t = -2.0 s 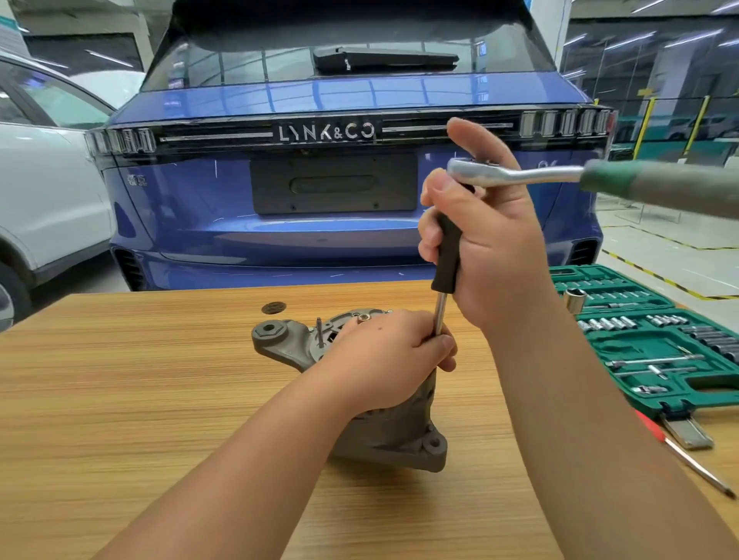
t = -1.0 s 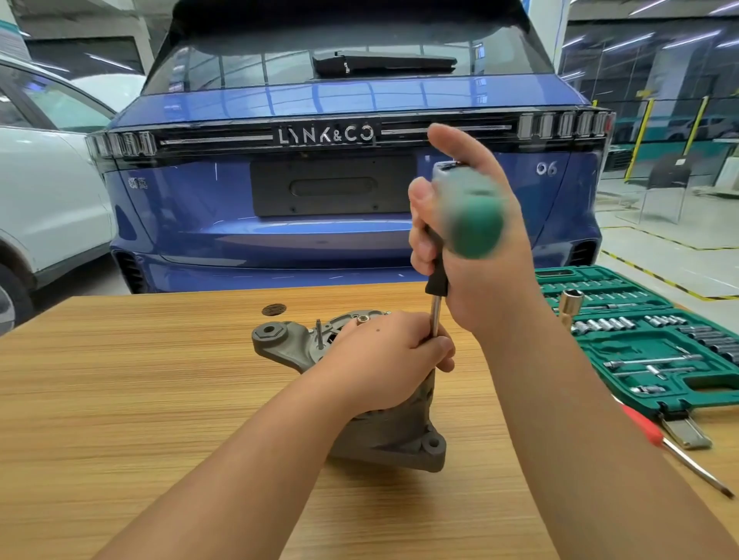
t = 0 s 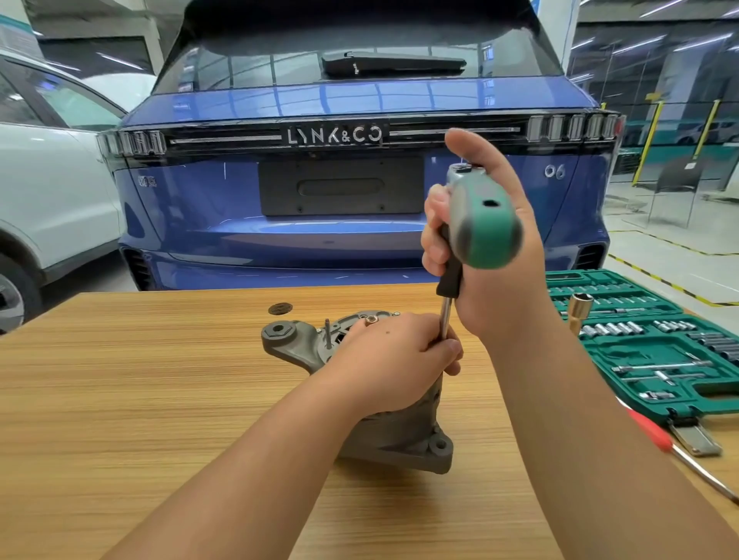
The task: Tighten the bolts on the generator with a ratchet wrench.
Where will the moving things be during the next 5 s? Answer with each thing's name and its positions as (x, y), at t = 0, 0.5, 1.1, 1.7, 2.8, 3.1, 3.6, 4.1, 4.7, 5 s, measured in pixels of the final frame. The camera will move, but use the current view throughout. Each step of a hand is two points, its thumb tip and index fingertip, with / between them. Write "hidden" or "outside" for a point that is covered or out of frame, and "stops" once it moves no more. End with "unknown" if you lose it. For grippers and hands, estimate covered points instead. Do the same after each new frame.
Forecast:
ratchet wrench with green-gray handle and black extension: (471, 191) (491, 175) (498, 188) (503, 165) (485, 182) (479, 198) (518, 166) (522, 182) (506, 171) (501, 182)
right hand: (445, 190)/(437, 139) (453, 176)/(440, 186) (483, 174)/(435, 150) (438, 190)/(426, 167) (426, 191)/(440, 135) (466, 192)/(425, 149) (431, 188)/(437, 153) (428, 196)/(421, 152) (432, 181)/(425, 169) (434, 194)/(438, 135)

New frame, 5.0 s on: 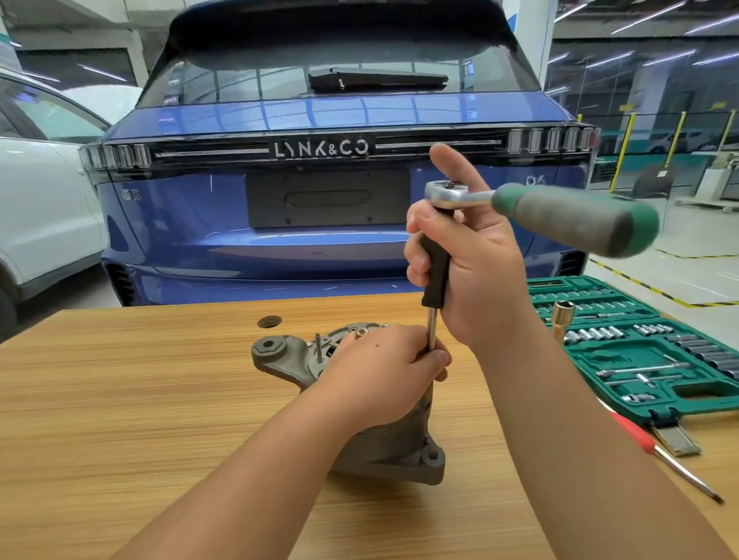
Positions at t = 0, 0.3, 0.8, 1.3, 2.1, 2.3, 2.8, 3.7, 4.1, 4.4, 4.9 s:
ratchet wrench with green-gray handle and black extension: (483, 199) (473, 205) (508, 192) (420, 221) (469, 211) (433, 184) (465, 210) (479, 199) (433, 181) (504, 195) (426, 211)
right hand: (419, 210)/(422, 154) (470, 175)/(404, 163) (411, 206)/(420, 153) (433, 183)/(404, 182) (454, 175)/(399, 172) (418, 188)/(424, 215) (423, 215)/(416, 159) (441, 205)/(418, 161) (421, 186)/(424, 209) (417, 204)/(424, 158) (445, 178)/(416, 182)

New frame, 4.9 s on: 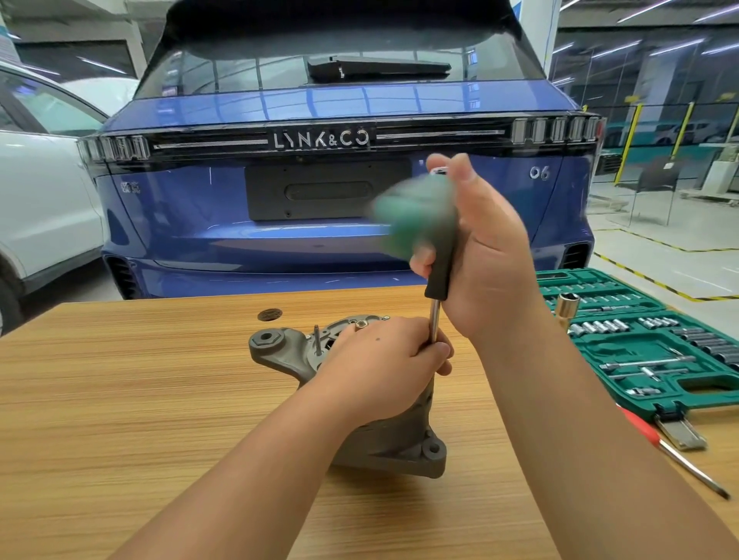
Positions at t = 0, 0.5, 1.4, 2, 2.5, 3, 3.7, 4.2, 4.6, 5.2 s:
ratchet wrench with green-gray handle and black extension: (427, 199) (487, 183) (514, 184) (429, 168) (491, 191) (453, 173) (502, 194) (520, 181) (466, 195) (520, 179)
right hand: (447, 163)/(416, 168) (416, 197)/(427, 141) (416, 199)/(421, 139) (419, 180)/(419, 194) (430, 201)/(414, 144) (412, 187)/(405, 186) (476, 157)/(405, 156) (413, 197)/(425, 142) (457, 189)/(412, 148) (416, 196)/(428, 141)

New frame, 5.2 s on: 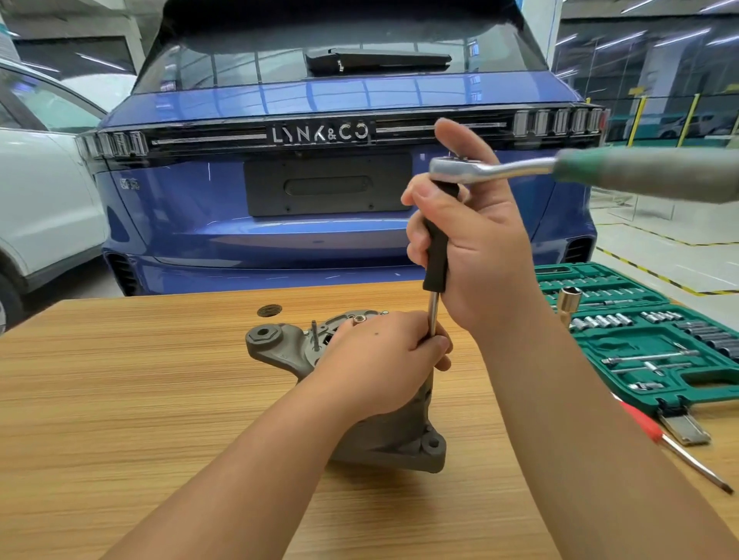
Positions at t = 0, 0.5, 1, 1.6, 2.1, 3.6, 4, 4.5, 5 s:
ratchet wrench with green-gray handle and black extension: (520, 169) (430, 191) (482, 172) (450, 162) (506, 177) (419, 175) (522, 169) (488, 177) (519, 166)
right hand: (413, 187)/(424, 131) (443, 155)/(408, 155) (410, 188)/(418, 131) (421, 172)/(421, 186) (428, 193)/(418, 136) (443, 151)/(416, 169) (409, 184)/(415, 136) (474, 148)/(410, 155) (415, 182)/(422, 138)

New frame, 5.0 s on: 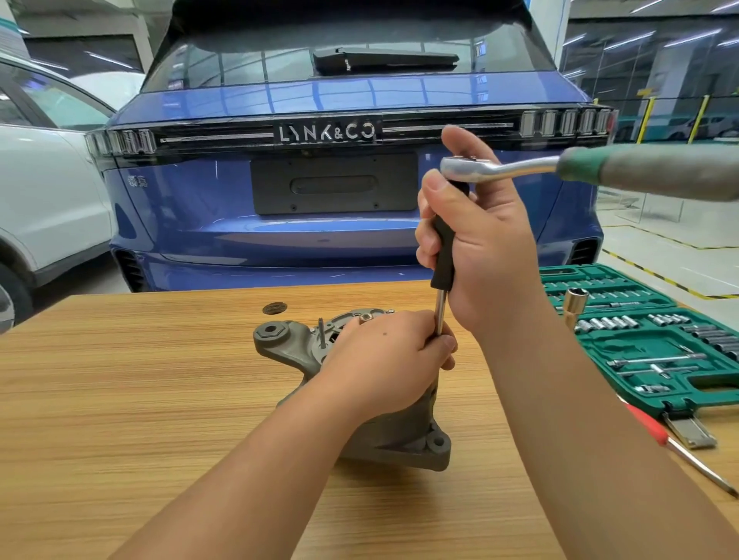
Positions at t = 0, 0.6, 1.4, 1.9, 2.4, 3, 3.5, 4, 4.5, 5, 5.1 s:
ratchet wrench with green-gray handle and black extension: (529, 166) (404, 161) (511, 180) (526, 164) (506, 180) (534, 171) (477, 180) (505, 156) (519, 182) (535, 165) (490, 166)
right hand: (424, 182)/(431, 138) (423, 161)/(425, 185) (494, 155)/(412, 150) (420, 186)/(430, 139) (485, 161)/(412, 153) (421, 186)/(432, 129) (470, 157)/(418, 151) (417, 192)/(423, 151) (490, 161)/(414, 144) (424, 186)/(433, 139) (421, 186)/(434, 132)

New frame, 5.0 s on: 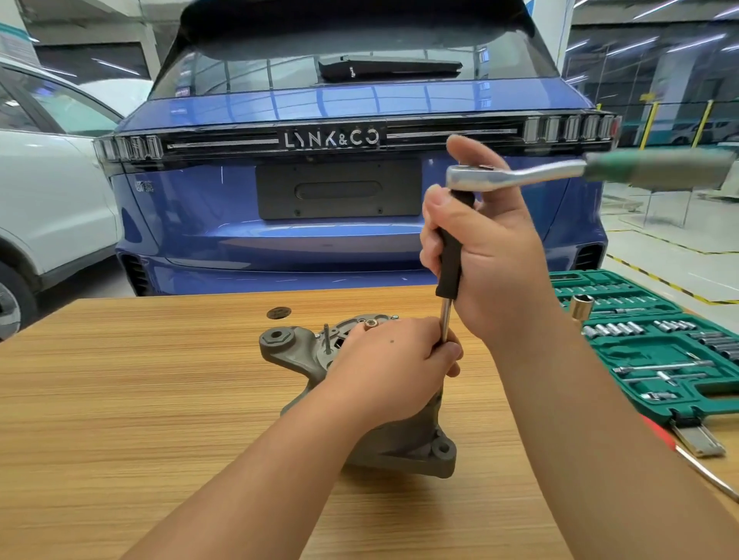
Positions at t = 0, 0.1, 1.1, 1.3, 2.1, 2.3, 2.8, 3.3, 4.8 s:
ratchet wrench with green-gray handle and black extension: (540, 173) (496, 174) (522, 180) (493, 187) (473, 180) (492, 187) (493, 173) (514, 188) (533, 170)
right hand: (430, 193)/(438, 147) (426, 194)/(440, 141) (427, 192)/(435, 143) (457, 186)/(437, 144) (429, 197)/(437, 144) (491, 173)/(439, 147) (441, 180)/(434, 179) (483, 182)/(428, 149) (426, 191)/(429, 150)

